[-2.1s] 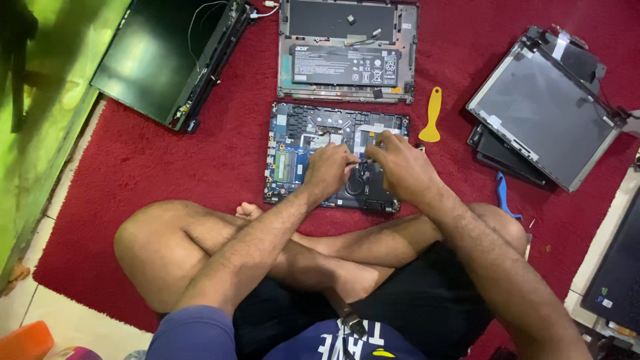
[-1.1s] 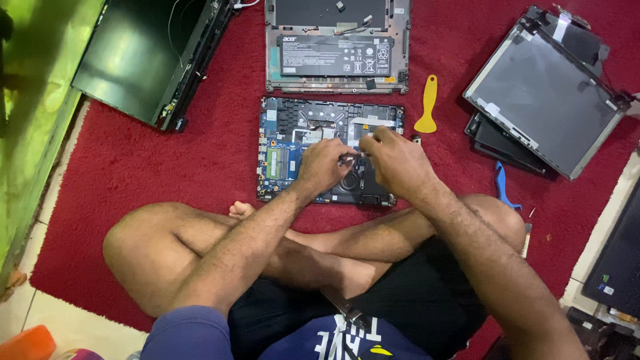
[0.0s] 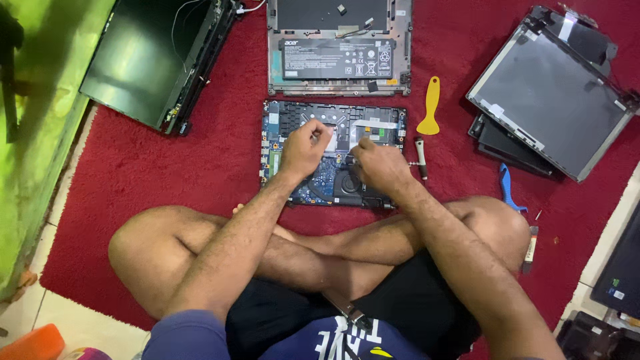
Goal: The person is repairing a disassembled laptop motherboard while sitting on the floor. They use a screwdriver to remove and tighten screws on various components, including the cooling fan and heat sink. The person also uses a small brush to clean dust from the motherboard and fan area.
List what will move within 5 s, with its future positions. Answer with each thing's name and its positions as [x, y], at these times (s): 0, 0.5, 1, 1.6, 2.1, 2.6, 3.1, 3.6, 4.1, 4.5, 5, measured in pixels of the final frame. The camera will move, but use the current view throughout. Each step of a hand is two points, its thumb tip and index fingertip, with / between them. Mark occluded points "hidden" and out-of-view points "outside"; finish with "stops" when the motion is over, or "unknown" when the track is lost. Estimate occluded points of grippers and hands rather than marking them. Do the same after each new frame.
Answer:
black-handled precision screwdriver: [357, 155] [358, 157] [369, 136] [379, 132] [378, 130] [360, 156] [357, 153] [357, 154] [361, 152] [346, 137] [344, 131]
small silver wireless card: hidden hidden [352, 129] [313, 22] [313, 24] [304, 18] stops
left hand: [335, 133]/[330, 137] [333, 140]/[334, 138] [350, 128]/[349, 120] [306, 19]/[305, 16] [321, 24]/[319, 15] [330, 93]/[328, 81] [296, 121]/[295, 118] [305, 123]/[305, 120] [304, 124]/[304, 121] [302, 122]/[302, 120] [306, 124]/[307, 124]
right hand: [359, 167]/[357, 157] [360, 168]/[361, 159] [356, 141]/[359, 126] [368, 135]/[369, 117] [364, 132]/[367, 114] [354, 166]/[357, 156] [354, 165]/[358, 155] [354, 165]/[356, 157] [359, 156]/[353, 153] [359, 143]/[347, 152] [355, 143]/[347, 144]

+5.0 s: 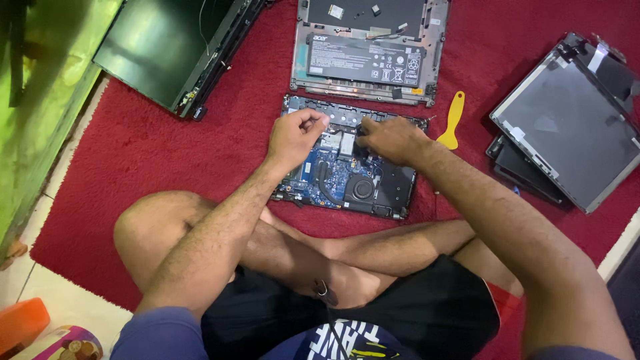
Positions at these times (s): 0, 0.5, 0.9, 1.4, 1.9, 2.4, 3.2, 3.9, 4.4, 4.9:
black-handled precision screwdriver: [362, 133] [359, 141] [369, 143] [383, 149] [416, 122] [412, 169] [408, 177] [382, 177] [376, 174] [378, 171]
left hand: [326, 122]/[327, 121] [330, 126]/[330, 125] [333, 129]/[334, 127] [331, 130]/[332, 127] [333, 138]/[334, 134] [347, 166]/[349, 165] [353, 166]/[347, 169] [353, 167]/[347, 168] [352, 168]/[351, 166] [340, 149]/[342, 144]
right hand: [371, 146]/[362, 146] [368, 150]/[364, 149] [379, 158]/[370, 157] [395, 153]/[378, 147] [403, 129]/[395, 120] [392, 166]/[391, 161] [392, 172]/[393, 168] [386, 180]/[390, 181] [387, 180]/[384, 183] [383, 179]/[379, 173]

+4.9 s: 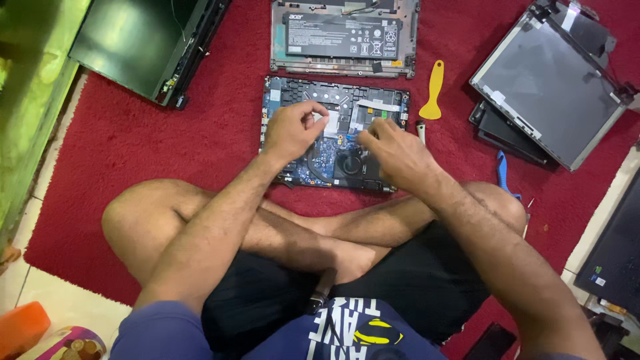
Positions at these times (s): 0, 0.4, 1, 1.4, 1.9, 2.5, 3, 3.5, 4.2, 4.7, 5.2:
black-handled precision screwdriver: [365, 140] [366, 140] [370, 142] [376, 130] [361, 136] [341, 130] [340, 127] [348, 129] [357, 107] [321, 125] [317, 122]
left hand: [326, 123]/[328, 118] [311, 135]/[315, 128] [331, 150]/[336, 139] [319, 135]/[320, 136] [285, 89]/[281, 104] [276, 82]/[276, 90] [298, 102]/[302, 103] [308, 115]/[308, 126] [316, 114]/[319, 112] [288, 86]/[292, 86] [269, 65]/[273, 65]
right hand: [370, 148]/[366, 142] [369, 150]/[371, 144] [369, 148]/[368, 141] [363, 128]/[365, 126] [353, 133]/[357, 133] [346, 133]/[344, 132] [350, 135]/[340, 128] [349, 133]/[341, 129] [346, 113]/[351, 94] [321, 136]/[319, 127] [316, 135]/[312, 125]

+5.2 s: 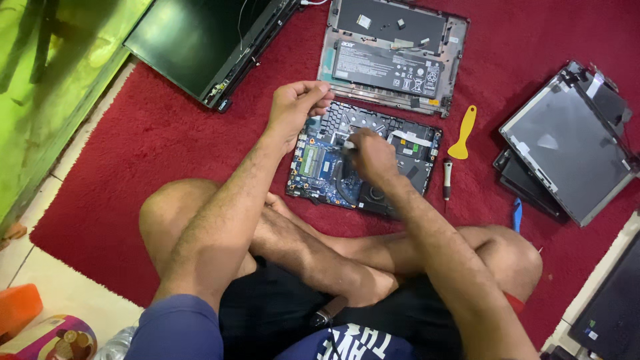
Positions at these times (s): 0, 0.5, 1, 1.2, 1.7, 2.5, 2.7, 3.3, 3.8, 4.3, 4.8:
black-handled precision screwdriver: [351, 144] [334, 144] [343, 134] [338, 137] [332, 136] [354, 140] [348, 138] [416, 131] [445, 119] [366, 165] [326, 182]
left hand: [326, 87]/[327, 87] [321, 81]/[321, 77] [319, 80]/[320, 77] [321, 81]/[321, 78] [322, 83]/[323, 79] [319, 91]/[326, 85] [319, 93]/[326, 86] [358, 72]/[361, 69] [383, 35]/[390, 28] [300, 159]/[306, 154] [292, 160]/[292, 161]
right hand: [349, 157]/[346, 147] [337, 152]/[333, 144] [348, 141]/[335, 131] [346, 140]/[330, 139] [337, 143]/[334, 138] [366, 148]/[354, 154] [364, 144]/[350, 151] [406, 140]/[405, 116] [433, 134]/[445, 119] [354, 172]/[364, 156] [314, 186]/[318, 176]

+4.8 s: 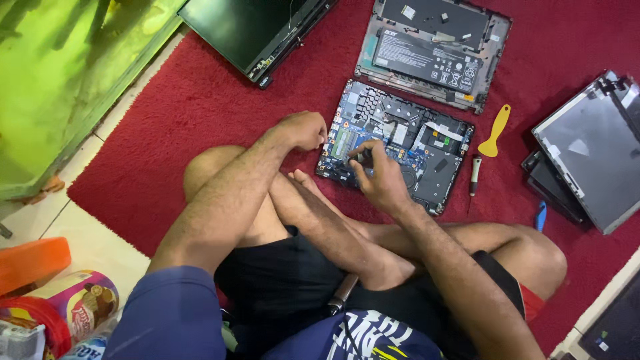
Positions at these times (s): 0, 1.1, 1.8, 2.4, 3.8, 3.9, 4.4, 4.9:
black-handled precision screwdriver: [364, 158] [335, 150] [344, 161] [356, 169] [344, 161] [346, 160] [357, 156] [344, 153]
left hand: [325, 139]/[325, 142] [328, 135]/[328, 138] [329, 152]/[336, 148] [328, 159]/[338, 152] [330, 156]/[338, 151] [330, 156]/[338, 151] [331, 163]/[339, 154] [321, 128]/[320, 132]
right hand: [352, 162]/[357, 151] [339, 167]/[332, 160] [345, 166]/[343, 165] [353, 168]/[352, 164] [350, 168]/[346, 169] [350, 168]/[348, 167] [356, 160]/[355, 155] [340, 155]/[342, 151]

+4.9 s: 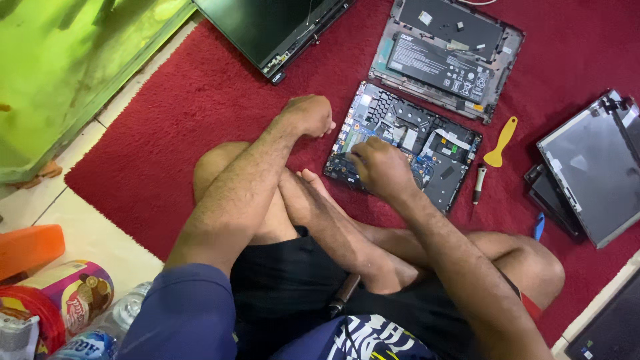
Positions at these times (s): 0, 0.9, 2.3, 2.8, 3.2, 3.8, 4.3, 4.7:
black-handled precision screwdriver: [355, 155] [341, 142] [338, 138] [339, 138] [379, 137] [370, 143] [353, 136] [346, 131]
left hand: [331, 128]/[329, 132] [339, 118]/[334, 123] [336, 122]/[334, 123] [331, 126]/[331, 131] [347, 133]/[348, 133] [340, 115]/[342, 113] [344, 92]/[345, 88] [336, 75]/[341, 70]
right hand: [350, 157]/[352, 153] [346, 154]/[347, 152] [343, 154]/[337, 145] [346, 152]/[338, 146] [371, 144]/[369, 137] [362, 144]/[364, 139] [352, 144]/[354, 147] [353, 140]/[350, 132]

